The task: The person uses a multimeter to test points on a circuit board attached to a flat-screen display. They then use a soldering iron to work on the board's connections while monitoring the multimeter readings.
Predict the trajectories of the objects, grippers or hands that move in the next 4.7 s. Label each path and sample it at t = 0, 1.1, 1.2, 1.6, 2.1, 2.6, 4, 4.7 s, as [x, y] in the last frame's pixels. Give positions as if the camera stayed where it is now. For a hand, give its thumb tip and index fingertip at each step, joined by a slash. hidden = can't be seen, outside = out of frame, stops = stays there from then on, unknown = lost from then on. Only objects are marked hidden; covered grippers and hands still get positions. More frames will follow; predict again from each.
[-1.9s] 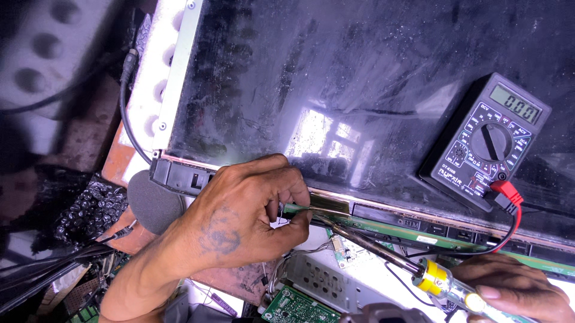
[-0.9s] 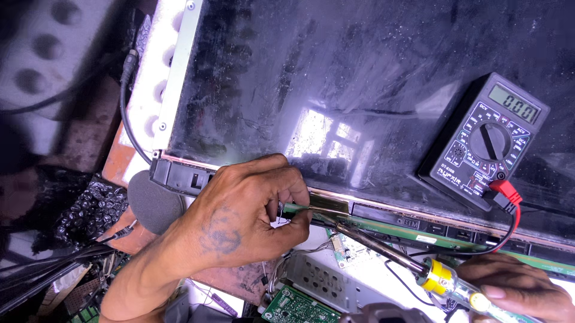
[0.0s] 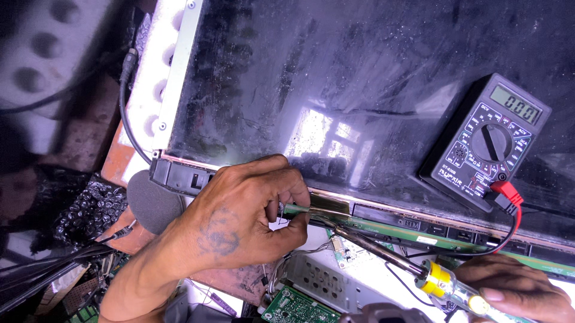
soldering iron with yellow collar: [437, 280] [435, 277] [437, 277] [432, 278] [479, 282] [469, 282] [428, 281] [428, 281]
right hand: outside/[485, 294] outside/[485, 292] outside/[486, 293] outside/[482, 292] [481, 307]/[529, 295] outside/[509, 299] outside/[456, 298] outside/[458, 298]

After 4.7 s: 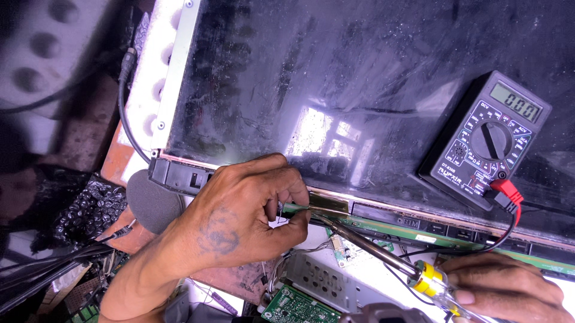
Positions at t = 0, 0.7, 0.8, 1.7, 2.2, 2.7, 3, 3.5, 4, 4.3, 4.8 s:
soldering iron with yellow collar: [428, 279] [438, 280] [439, 282] [454, 306] outside outside outside outside outside outside outside
thin solder wire: [314, 208] [314, 207] [313, 208] [250, 245] hidden hidden hidden hidden hidden hidden hidden
white tissue: hidden hidden hidden hidden [216, 214] [219, 224] [205, 260] [247, 278] [225, 260] [231, 277] [203, 246]
left hand: [302, 220]/[300, 212] [302, 221]/[300, 212] [303, 222]/[301, 212] [233, 257]/[238, 227] [200, 234]/[197, 233] [211, 245]/[205, 237] [199, 272]/[189, 275] outside/[235, 321] [236, 303]/[228, 310] outside [207, 279]/[200, 308]
right hand: outside/[458, 297] outside/[471, 296] outside/[474, 298] outside outside outside outside outside outside outside outside

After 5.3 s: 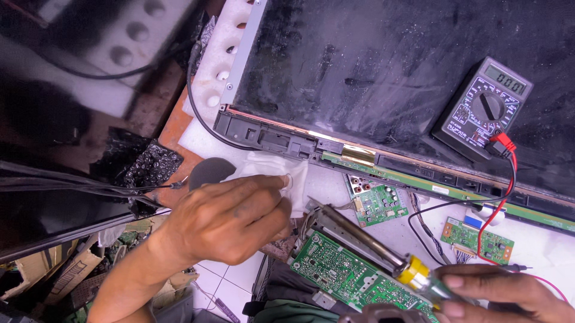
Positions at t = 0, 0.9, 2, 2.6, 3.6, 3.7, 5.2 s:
soldering iron with yellow collar: [413, 273] [433, 265] [458, 232] [442, 238] [448, 248] [444, 246] [445, 235]
white tissue: [279, 176] [264, 165] hidden hidden hidden hidden hidden
left hand: [289, 212]/[276, 216] [285, 192]/[270, 200] [347, 164]/[333, 142] [348, 147]/[327, 150] [351, 149]/[330, 143] [351, 149]/[330, 143] [346, 149]/[326, 142]
right hand: outside/[449, 292] [470, 309]/[475, 271] [478, 268]/[483, 233] [462, 273]/[463, 240] [473, 275]/[467, 254] [469, 272]/[463, 252] [459, 266]/[465, 239]

